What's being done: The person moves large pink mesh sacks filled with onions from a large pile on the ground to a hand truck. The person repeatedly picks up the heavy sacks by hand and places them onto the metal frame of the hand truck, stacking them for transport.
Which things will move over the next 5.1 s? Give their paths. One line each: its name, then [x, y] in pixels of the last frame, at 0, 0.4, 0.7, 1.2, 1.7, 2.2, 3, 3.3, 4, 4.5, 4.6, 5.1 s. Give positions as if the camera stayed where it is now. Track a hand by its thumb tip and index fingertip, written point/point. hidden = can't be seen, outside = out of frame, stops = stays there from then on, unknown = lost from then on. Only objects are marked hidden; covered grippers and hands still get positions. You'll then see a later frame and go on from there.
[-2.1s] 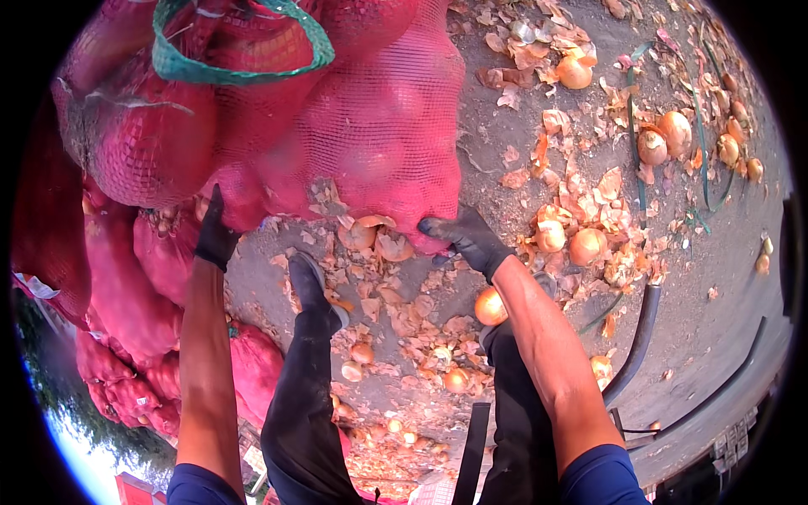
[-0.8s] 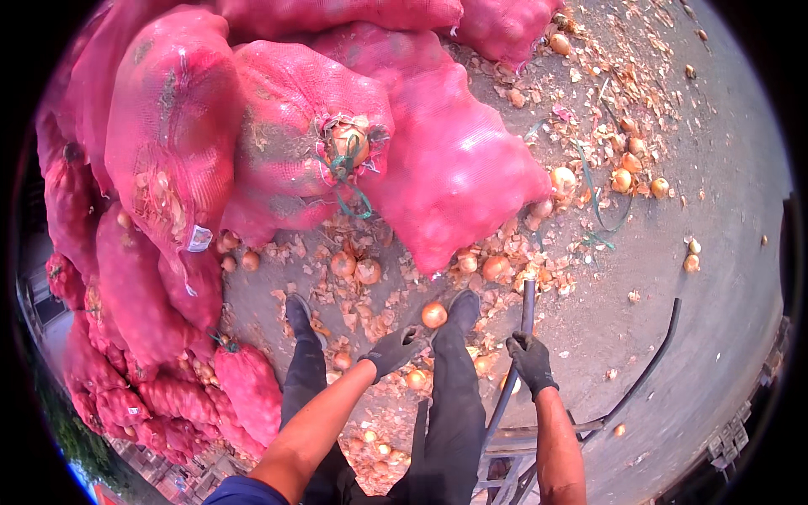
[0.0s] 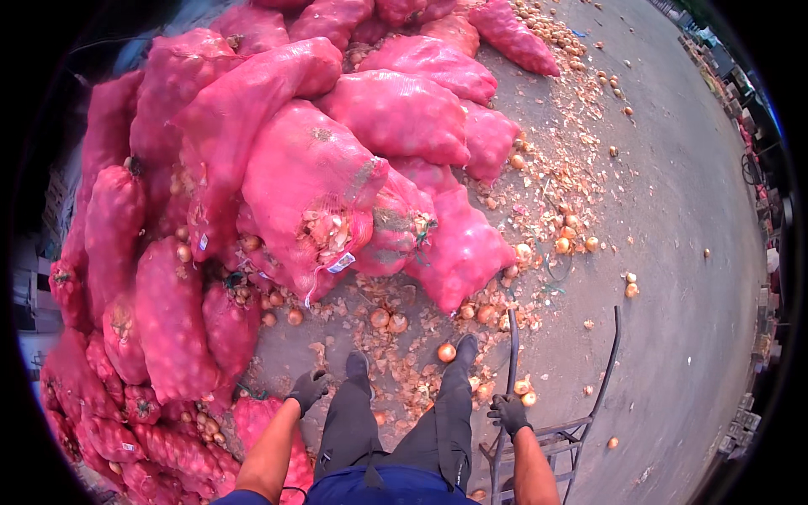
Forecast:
left hand: [329, 377]/[329, 375] [287, 417]/[290, 416] [354, 428]/[355, 427] [353, 415]/[355, 418] [346, 417]/[348, 418] [373, 422]/[375, 421] [391, 417]/[390, 417] [380, 423]/[381, 427] [348, 432]/[353, 434] stops
right hand: [497, 400]/[495, 402] [505, 403]/[501, 406] [556, 383]/[550, 386] [546, 404]/[540, 411] [541, 391]/[534, 403] [554, 389]/[550, 403] [564, 392]/[557, 410] [563, 384]/[557, 400] [521, 410]/[525, 423] [503, 404]/[499, 425] [504, 408]/[502, 425] [517, 408]/[514, 424]

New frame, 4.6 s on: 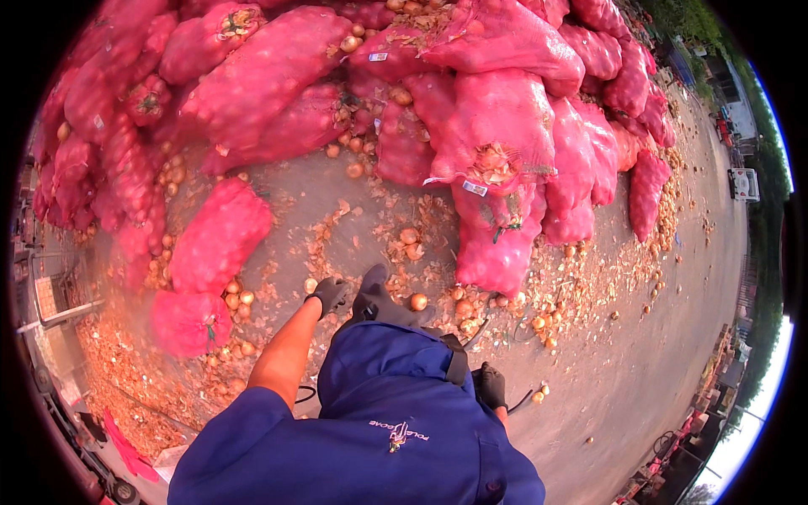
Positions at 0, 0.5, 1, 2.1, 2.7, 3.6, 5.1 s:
left hand: [348, 285]/[346, 289] [360, 284]/[357, 289] [389, 284]/[382, 283] [429, 244]/[422, 246] [468, 238]/[460, 238] [570, 298]/[558, 296] [600, 307]/[592, 308]
right hand: [485, 365]/[473, 376] [479, 375]/[467, 384] [484, 381]/[473, 383] [512, 373]/[502, 375] [505, 390]/[492, 394] [590, 381]/[583, 383] [642, 299]/[638, 304]

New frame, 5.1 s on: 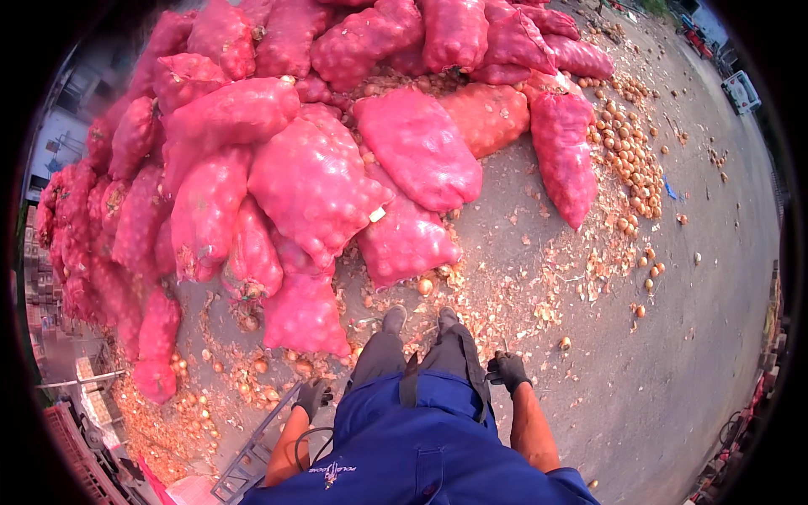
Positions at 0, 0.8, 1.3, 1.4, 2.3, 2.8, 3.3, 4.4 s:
left hand: [328, 380]/[328, 379] [339, 397]/[342, 400] [333, 388]/[337, 388] [342, 392]/[346, 392] [397, 412]/[402, 414] [382, 409]/[388, 411] [351, 426]/[359, 427] [338, 428]/[345, 427]
right hand: [499, 353]/[494, 361] [498, 367]/[494, 376] [492, 339]/[491, 347] [493, 329]/[493, 337] [511, 315]/[513, 321] [499, 319]/[501, 330] [445, 329]/[447, 335] [368, 305]/[379, 310]

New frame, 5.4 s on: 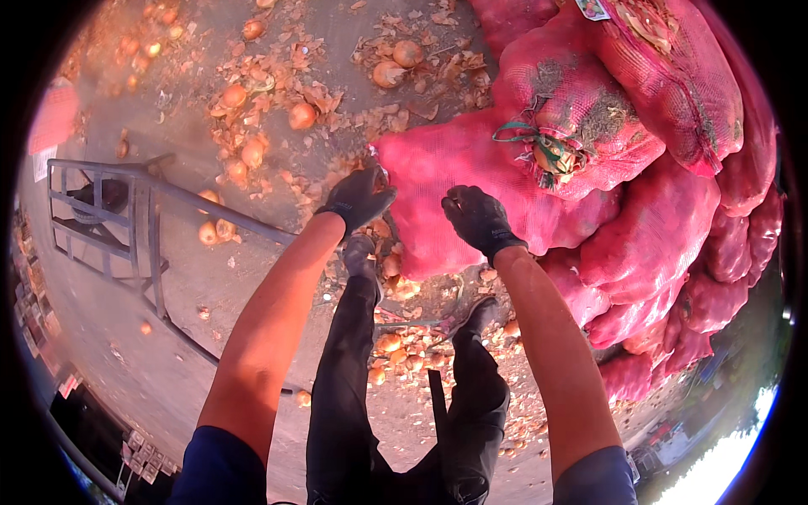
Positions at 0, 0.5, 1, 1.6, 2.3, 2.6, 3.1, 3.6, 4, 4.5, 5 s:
pink mesh sack of onions: [454, 189] [453, 202] [459, 211] [505, 215] [484, 225] [493, 227] [503, 237] [493, 240] [499, 244] [495, 244] [492, 243]
left hand: [398, 191]/[380, 173] [422, 141]/[405, 132] [423, 159]/[411, 148] [434, 266]/[416, 249] [434, 263]/[410, 240] [442, 295]/[415, 278] [449, 346]/[426, 327] [423, 328]/[400, 311] [419, 327]/[400, 300] [420, 322]/[397, 293] [409, 326]/[389, 297]
right hand: [450, 205]/[456, 199] [422, 128]/[433, 125] [411, 136]/[419, 131] [420, 238]/[427, 233] [436, 167]/[446, 157] [434, 194]/[441, 186] [470, 269]/[474, 265] [591, 170]/[595, 166] [588, 156]/[586, 155] stops

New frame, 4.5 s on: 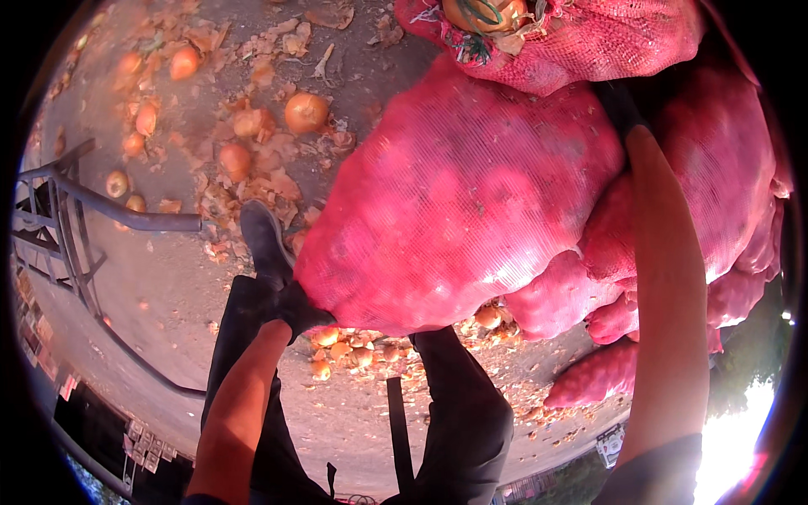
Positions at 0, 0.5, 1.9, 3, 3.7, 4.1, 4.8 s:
pink mesh sack of onions: [457, 202] [451, 201] [454, 198] [441, 202] [424, 213] [428, 221] [422, 242]
left hand: [337, 321]/[310, 277] [327, 324]/[305, 282] [320, 320]/[305, 277] [315, 319]/[295, 285] [312, 313]/[290, 282] [312, 310]/[291, 279] [283, 327]/[267, 292]
right hand: [595, 76]/[592, 73] [589, 71]/[589, 72] [601, 70]/[595, 65] [600, 79]/[596, 72] [603, 87]/[601, 77] [612, 103]/[610, 99] [592, 123]/[591, 124]

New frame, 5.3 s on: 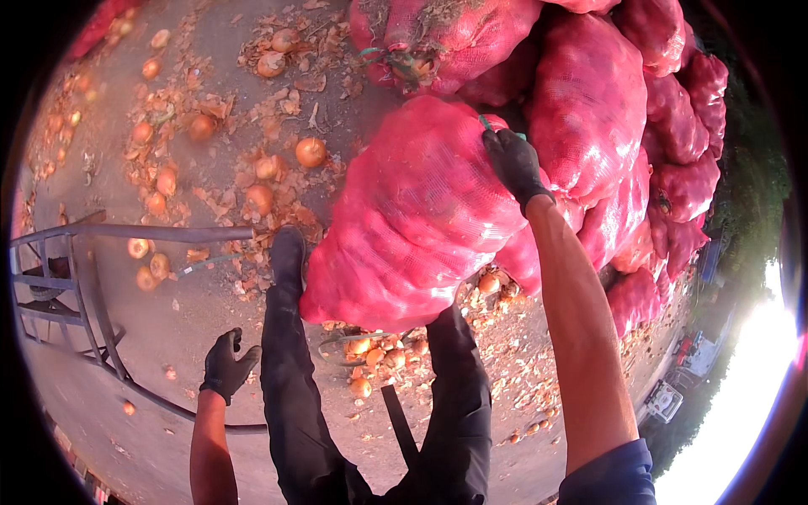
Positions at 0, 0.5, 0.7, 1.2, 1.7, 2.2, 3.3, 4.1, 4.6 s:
pink mesh sack of onions: [414, 212] [437, 332] [430, 399] [386, 418] [389, 425] [367, 419] [364, 424] [315, 433] [317, 419]
left hand: [258, 354]/[237, 331] [385, 452]/[353, 403] [448, 456]/[419, 419] [394, 483]/[366, 469] [373, 476]/[352, 468] [364, 482]/[360, 480] [384, 479]/[379, 475] [291, 489]/[289, 485] [307, 487]/[296, 479]
right hand: [486, 134]/[492, 142] [395, 392]/[406, 387] [368, 465]/[370, 453] outside/[327, 491] outside/[421, 481] [417, 462]/[447, 436] [412, 465]/[431, 440] [353, 490]/[356, 466] [376, 449]/[395, 422]

